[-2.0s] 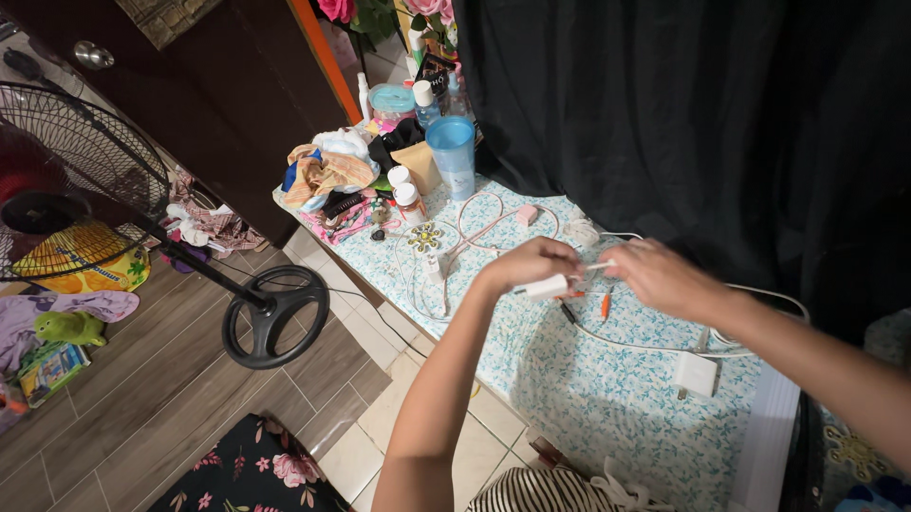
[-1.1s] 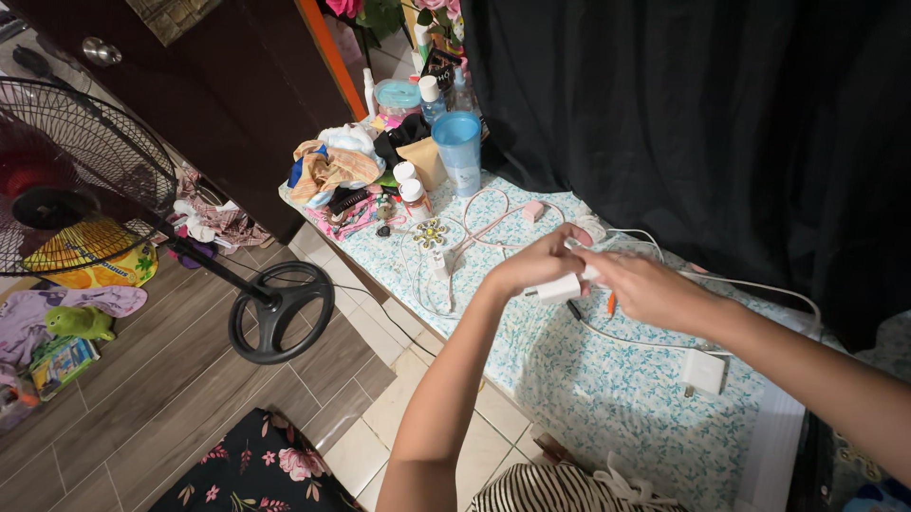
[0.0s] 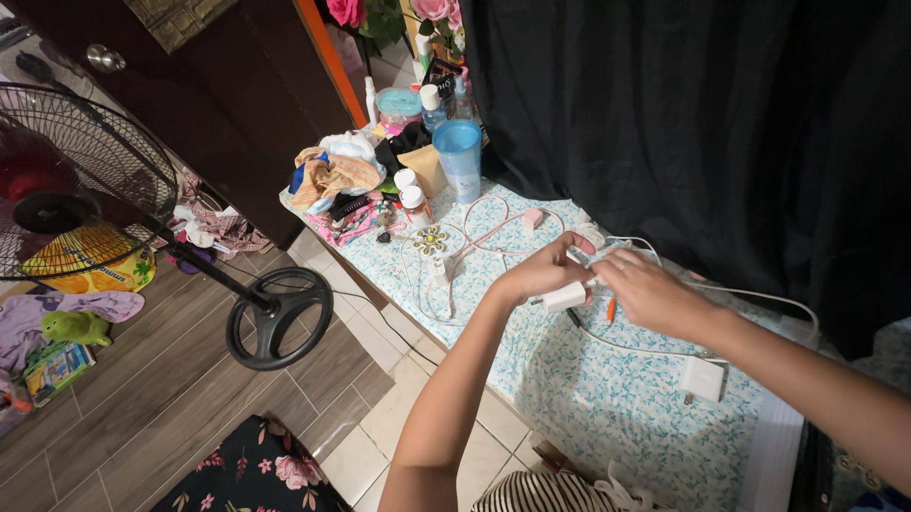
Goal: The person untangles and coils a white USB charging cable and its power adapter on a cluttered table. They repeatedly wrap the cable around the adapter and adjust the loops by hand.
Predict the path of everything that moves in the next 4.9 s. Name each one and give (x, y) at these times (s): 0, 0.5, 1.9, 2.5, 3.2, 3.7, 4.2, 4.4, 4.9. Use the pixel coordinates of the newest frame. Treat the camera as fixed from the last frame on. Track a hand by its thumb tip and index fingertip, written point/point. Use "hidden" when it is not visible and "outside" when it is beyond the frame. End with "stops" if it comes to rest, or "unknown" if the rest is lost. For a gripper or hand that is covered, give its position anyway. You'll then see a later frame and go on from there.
white charging cable with power adapter: (565, 296) (550, 288) (548, 278) (550, 279) (545, 295) (577, 273) stops
small white wipe: hidden hidden hidden hidden hidden (657, 219) (598, 256) (584, 264) (590, 265)
left hand: (588, 275)/(591, 252) (570, 268)/(573, 249) (567, 258)/(570, 240) (573, 257)/(572, 239) (564, 285)/(575, 279) (580, 285)/(578, 281) (586, 283)/(578, 277) (582, 281)/(571, 280) (585, 281)/(578, 270)
right hand: (622, 289)/(603, 274) (634, 261)/(619, 255) (630, 259)/(621, 259) (590, 270)/(592, 263) (636, 264)/(635, 267) (653, 206)/(644, 193) (597, 264)/(589, 242) (580, 265)/(560, 246) (613, 267)/(599, 266)

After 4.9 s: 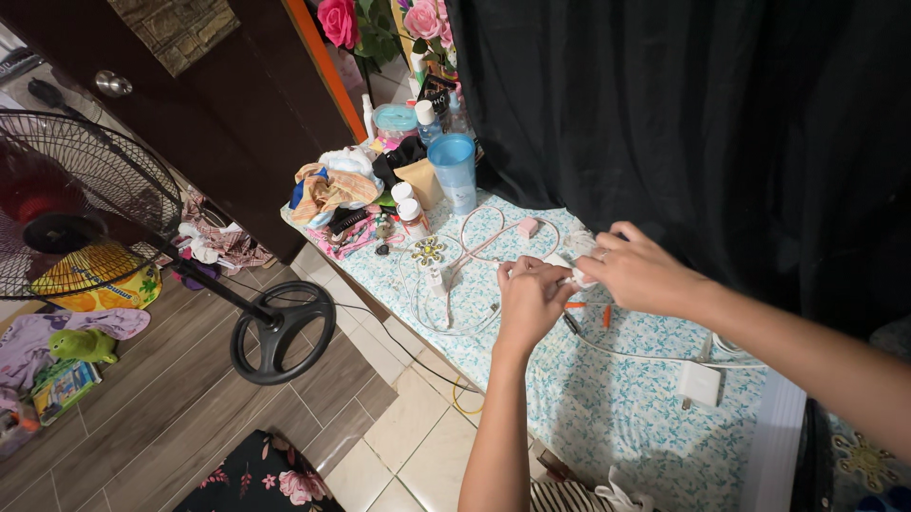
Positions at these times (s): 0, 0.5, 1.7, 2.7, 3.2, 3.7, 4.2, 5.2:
small white wipe: (584, 273) (589, 274) (620, 281) (602, 273) (607, 274) hidden hidden hidden
left hand: (579, 288)/(571, 277) (574, 292)/(574, 285) (569, 293)/(568, 286) (565, 292)/(568, 285) (551, 284)/(547, 277) (578, 292)/(572, 288) (548, 287)/(545, 278) (565, 287)/(557, 279)
right hand: (606, 274)/(592, 273) (592, 277)/(583, 264) (614, 293)/(624, 290) (600, 286)/(595, 276) (613, 280)/(618, 281) (581, 290)/(584, 285) (604, 283)/(616, 287) (600, 283)/(604, 284)

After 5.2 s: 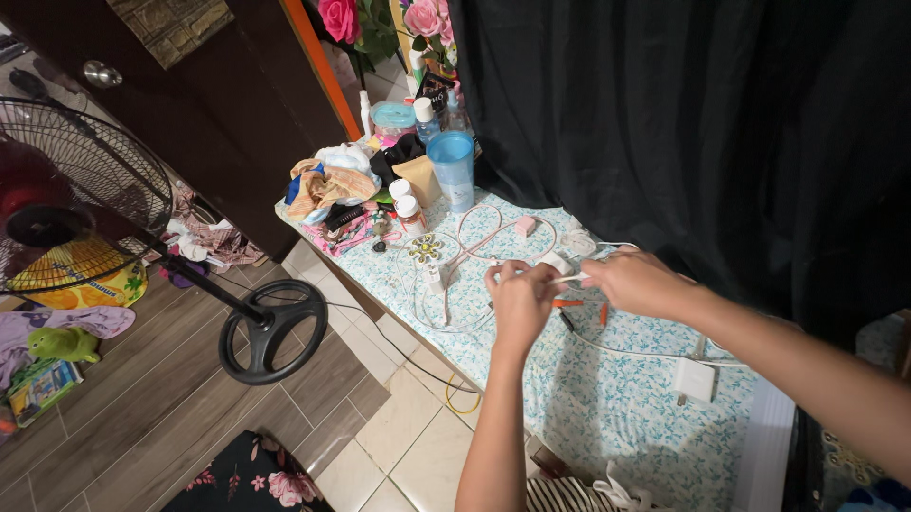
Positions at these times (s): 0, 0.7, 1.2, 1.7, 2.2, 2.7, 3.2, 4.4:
left hand: (564, 285)/(556, 277) (571, 280)/(569, 274) (538, 279)/(532, 276) (575, 287)/(569, 281) (557, 285)/(546, 278) (550, 298)/(551, 289) (546, 277)/(564, 267) (536, 273)/(547, 269)
right hand: (598, 281)/(602, 282) (577, 281)/(588, 278) (621, 276)/(638, 280) (586, 290)/(586, 279) (619, 287)/(632, 287) (616, 282)/(638, 288) (567, 292)/(568, 301) (560, 292)/(566, 287)

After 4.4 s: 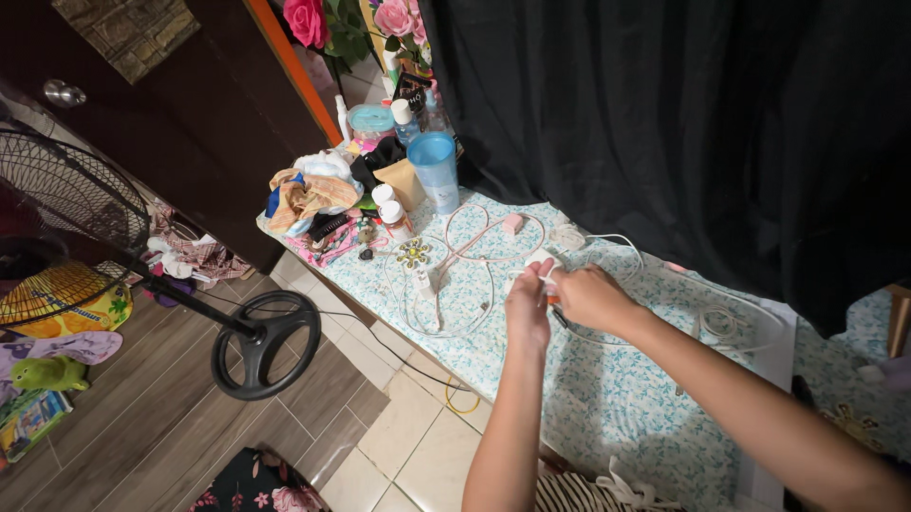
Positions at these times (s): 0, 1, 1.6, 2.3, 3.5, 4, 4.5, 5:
left hand: (528, 270)/(539, 265) (515, 276)/(524, 266) (486, 272)/(502, 260) (537, 265)/(556, 252) (517, 261)/(553, 253) (551, 266)/(572, 250) (525, 260)/(560, 259) (549, 263)/(576, 254)
right hand: (552, 288)/(558, 283) (545, 293)/(557, 291) (608, 296)/(627, 301) (568, 284)/(566, 276) (578, 290)/(586, 287) (579, 285)/(577, 283) (575, 291)/(585, 289) (569, 282)/(572, 285)

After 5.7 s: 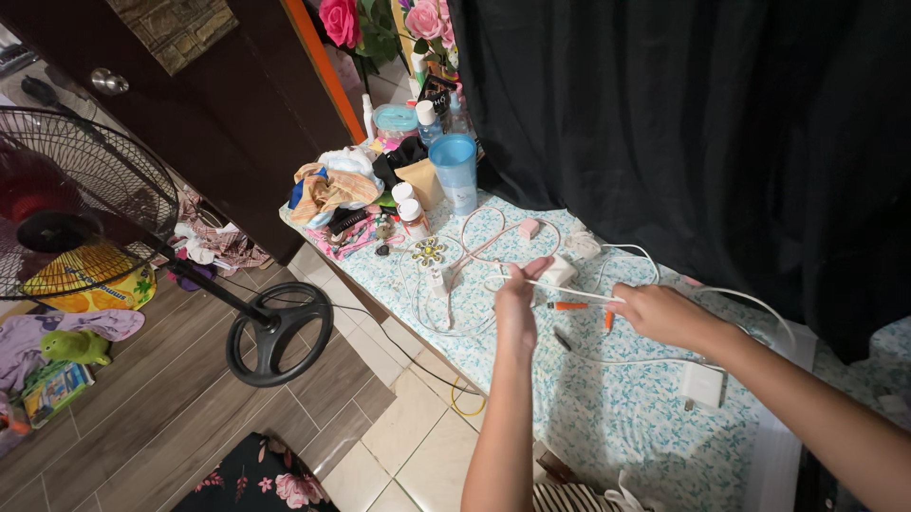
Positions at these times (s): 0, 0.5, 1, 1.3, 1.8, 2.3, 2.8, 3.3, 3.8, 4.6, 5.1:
white charging cable with power adapter: (561, 290) (557, 290) (555, 265) (554, 273) (562, 288) (576, 283) (565, 289) (564, 286) (555, 272) (562, 295) (547, 272)
left hand: (511, 261)/(546, 260) (501, 265)/(536, 258) (559, 264)/(570, 248) (555, 264)/(586, 260) (504, 263)/(540, 260) (550, 265)/(584, 254) (537, 269)/(546, 276) (505, 259)/(517, 269) (540, 260)/(580, 255) (502, 265)/(520, 275) (538, 269)/(561, 275)
right hand: (609, 307)/(623, 307) (617, 299)/(608, 297) (565, 271)/(576, 263) (576, 293)/(579, 303) (618, 308)/(624, 311) (587, 293)/(584, 285) (599, 310)/(601, 307) (639, 292)/(641, 296) (560, 280)/(565, 289) (625, 321)/(618, 326) (561, 274)/(552, 274)

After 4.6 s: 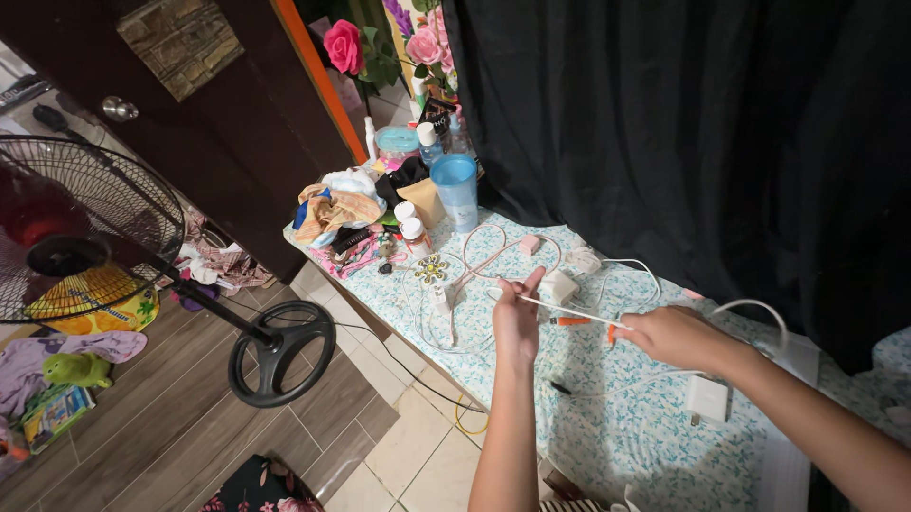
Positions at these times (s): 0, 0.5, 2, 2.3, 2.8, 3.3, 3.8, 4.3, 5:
white charging cable with power adapter: (564, 310) (548, 288) (579, 298) (579, 296) (563, 296) (558, 298) (560, 298) (555, 296) (571, 287)
left hand: (503, 281)/(522, 291) (539, 284)/(562, 291) (544, 277)/(577, 272) (559, 280)/(589, 280) (495, 273)/(515, 275) (525, 273)/(549, 276) (499, 273)/(524, 274) (526, 274)/(551, 277) (523, 274)/(548, 267)
right hand: (627, 337)/(620, 341) (562, 290)/(553, 290) (611, 314)/(625, 321) (586, 307)/(593, 312) (618, 312)/(625, 309) (572, 314)/(586, 318) (614, 317)/(621, 312) (573, 316)/(585, 316) (622, 311)/(631, 313)

